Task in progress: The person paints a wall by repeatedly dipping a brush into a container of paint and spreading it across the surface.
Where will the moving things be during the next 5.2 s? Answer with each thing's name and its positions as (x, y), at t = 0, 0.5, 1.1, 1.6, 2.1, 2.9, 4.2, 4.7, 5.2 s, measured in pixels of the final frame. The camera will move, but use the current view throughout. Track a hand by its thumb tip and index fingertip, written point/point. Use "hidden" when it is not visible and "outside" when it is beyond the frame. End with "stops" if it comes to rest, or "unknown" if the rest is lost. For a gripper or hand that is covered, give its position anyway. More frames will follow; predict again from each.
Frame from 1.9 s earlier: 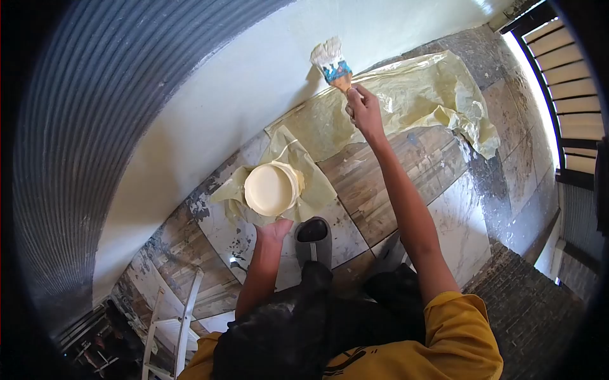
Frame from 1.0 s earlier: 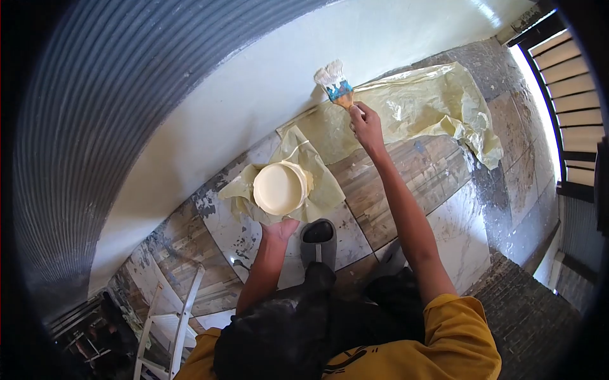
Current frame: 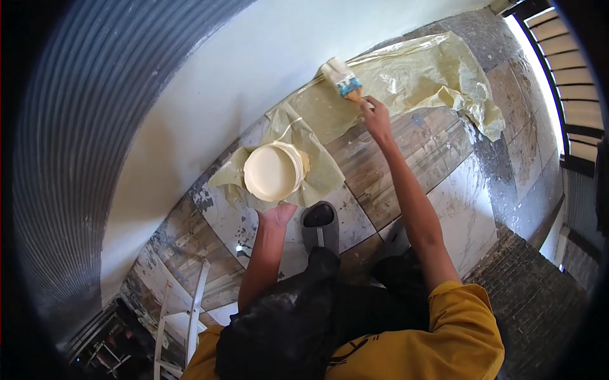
paintbrush with wooden handle and blue band: (347, 85) (321, 90) (324, 76) (321, 60) (327, 94) (296, 185) (343, 122) (306, 50) (315, 74)
cream paint tub with yellow plastic wrap: (274, 171) (273, 173) (265, 175) (268, 172) (269, 171) (285, 167) (285, 148) (237, 161) (234, 167)
left hand: (247, 177)/(271, 155) (247, 177)/(271, 156) (238, 182)/(261, 159) (240, 178)/(262, 156) (239, 178)/(263, 155) (250, 173)/(282, 149) (247, 156)/(280, 132) (210, 176)/(231, 147) (216, 179)/(234, 154)
right hand: (364, 101)/(361, 101) (338, 104)/(339, 103) (341, 89)/(344, 91) (345, 86)/(335, 90) (352, 102)/(345, 110) (369, 187)/(342, 172) (372, 145)/(361, 148) (322, 81)/(317, 81) (328, 95)/(327, 99)

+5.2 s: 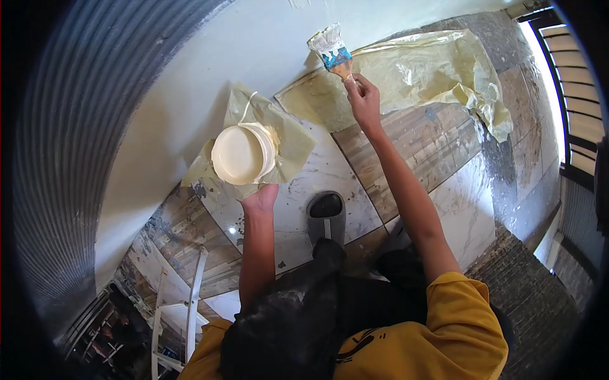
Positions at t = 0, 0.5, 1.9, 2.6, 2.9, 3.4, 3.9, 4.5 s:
paintbrush with wooden handle and blue band: (335, 57) (360, 81) outside (335, 46) (370, 68) (335, 22) (357, 73) (340, 57)
cream paint tub with yellow plastic wrap: (243, 153) (251, 154) (259, 160) (257, 160) (254, 162) (253, 162) (252, 163) (258, 161)
right hand: (348, 81)/(345, 84) (370, 102)/(373, 102) (360, 41)/(350, 47) (352, 74)/(352, 75) (378, 100)/(374, 95) (354, 57)/(353, 53) (377, 95)/(377, 93) (354, 81)/(354, 80)

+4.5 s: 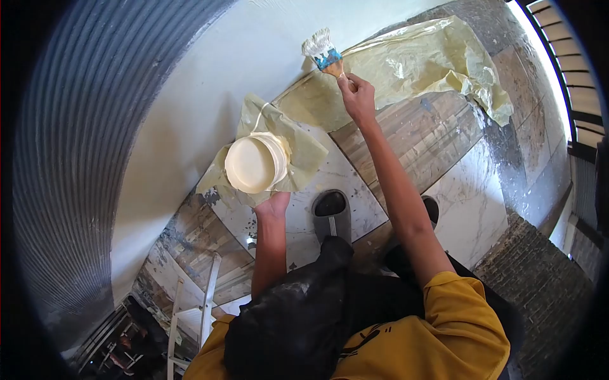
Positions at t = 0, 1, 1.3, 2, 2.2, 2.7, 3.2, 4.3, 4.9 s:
paintbrush with wooden handle and blue band: (326, 59) (326, 44) (312, 63) (359, 66) (371, 57) (374, 73) (362, 56) (299, 78) (342, 39)
cream paint tub with yellow plastic wrap: (256, 162) (254, 166) (251, 168) (250, 168) (249, 169) (246, 170) (244, 170) (234, 176) (233, 184)
left hand: (235, 172)/(254, 148) (234, 176)/(251, 151) (233, 178)/(252, 152) (231, 179)/(249, 154) (232, 179)/(250, 155) (233, 179)/(248, 155) (229, 182)/(245, 154) (221, 188)/(236, 162) (210, 205)/(226, 176)
right hand: (342, 80)/(342, 79) (346, 72)/(344, 68) (331, 84)/(332, 83) (361, 88)/(357, 90) (363, 77)/(358, 78) (372, 93)/(366, 96) (365, 71)/(364, 80) (309, 97)/(313, 98) (379, 78)/(384, 73)

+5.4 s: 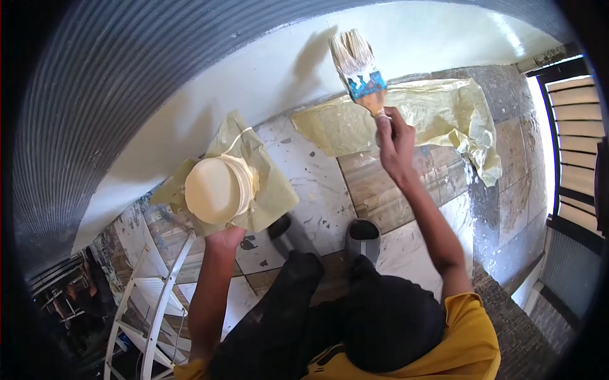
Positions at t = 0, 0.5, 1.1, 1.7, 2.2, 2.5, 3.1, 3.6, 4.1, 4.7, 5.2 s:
paintbrush with wooden handle and blue band: (365, 85) (344, 90) (357, 77) (320, 83) (318, 102) (305, 83) (354, 120) (332, 99) (277, 107) (331, 93) (370, 60)
cream paint tub with yellow plastic wrap: (220, 189) (227, 172) (184, 236) (209, 244) (220, 215) (231, 203) (212, 182) (210, 204) (206, 229) (202, 230) (197, 220)
left hand: (191, 195)/(217, 170) (236, 207)/(235, 182) (159, 244)/(181, 215) (181, 244)/(206, 221) (195, 212)/(218, 195) (206, 198)/(230, 185) (191, 175)/(219, 161) (186, 200)/(212, 184) (185, 227)/(208, 210) (180, 231)/(203, 214) (181, 229)/(201, 207)
right hand: (380, 118)/(377, 116) (362, 119)/(359, 114) (352, 124)/(363, 111) (327, 115)/(330, 107) (325, 142)/(331, 131) (314, 116)/(317, 105) (361, 141)/(373, 131) (340, 116)/(345, 119) (293, 141)/(300, 133) (337, 121)/(345, 109) (375, 100)/(385, 84)

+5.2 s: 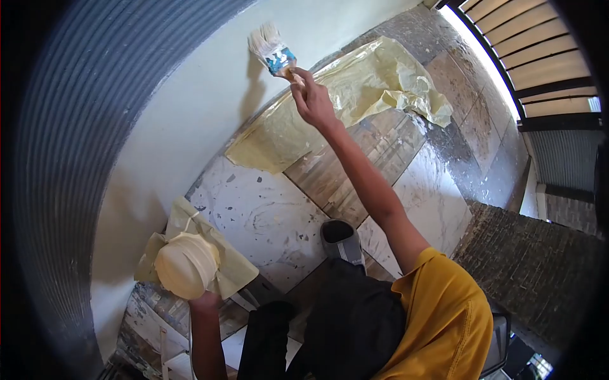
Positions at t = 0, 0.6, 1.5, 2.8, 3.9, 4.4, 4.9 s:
paintbrush with wooden handle and blue band: (279, 60) (288, 100) (276, 129) (232, 120) (235, 221) (261, 199) (280, 177)
cream paint tub with yellow plastic wrap: (187, 265) (197, 256) (198, 267) (208, 265) (230, 216) (228, 213) (229, 204)
left hand: (175, 279)/(186, 251) (174, 262)/(190, 234) (178, 273)/(191, 246) (189, 274)/(203, 253) (204, 229)/(221, 203) (202, 228)/(217, 201) (201, 222)/(219, 192)
right hand: (298, 90)/(300, 73) (302, 113)/(301, 103) (291, 141)/(289, 131) (249, 139)/(246, 129) (273, 218)/(240, 220) (290, 205)/(266, 189) (304, 186)/(295, 182)

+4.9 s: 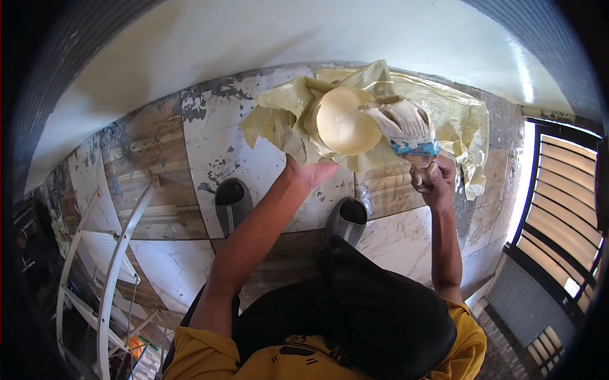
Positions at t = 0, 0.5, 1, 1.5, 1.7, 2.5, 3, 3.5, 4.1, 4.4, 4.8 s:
paintbrush with wooden handle and blue band: (413, 142) (447, 123) (407, 46) (377, 51) (370, 59) (388, 48) (409, 51) (427, 62) (420, 58) (372, 67) (429, 48)
cream paint tub with yellow plastic wrap: (346, 121) (337, 111) (287, 111) (275, 113) (271, 114) (266, 119) (260, 119) (263, 122) (268, 123) (266, 121) (265, 118)
left hand: (294, 110)/(341, 100) (290, 105)/(331, 92) (249, 115)/(284, 94) unknown
right hand: (435, 169)/(417, 156) (442, 156)/(429, 145) (399, 80)/(415, 66) (373, 81)/(385, 68) (369, 88)/(377, 76) (383, 85)/(395, 71) (397, 89)/(410, 76) (413, 96)/(430, 84) (410, 97)/(427, 81) (375, 99)/(383, 84) (416, 90)/(437, 72)

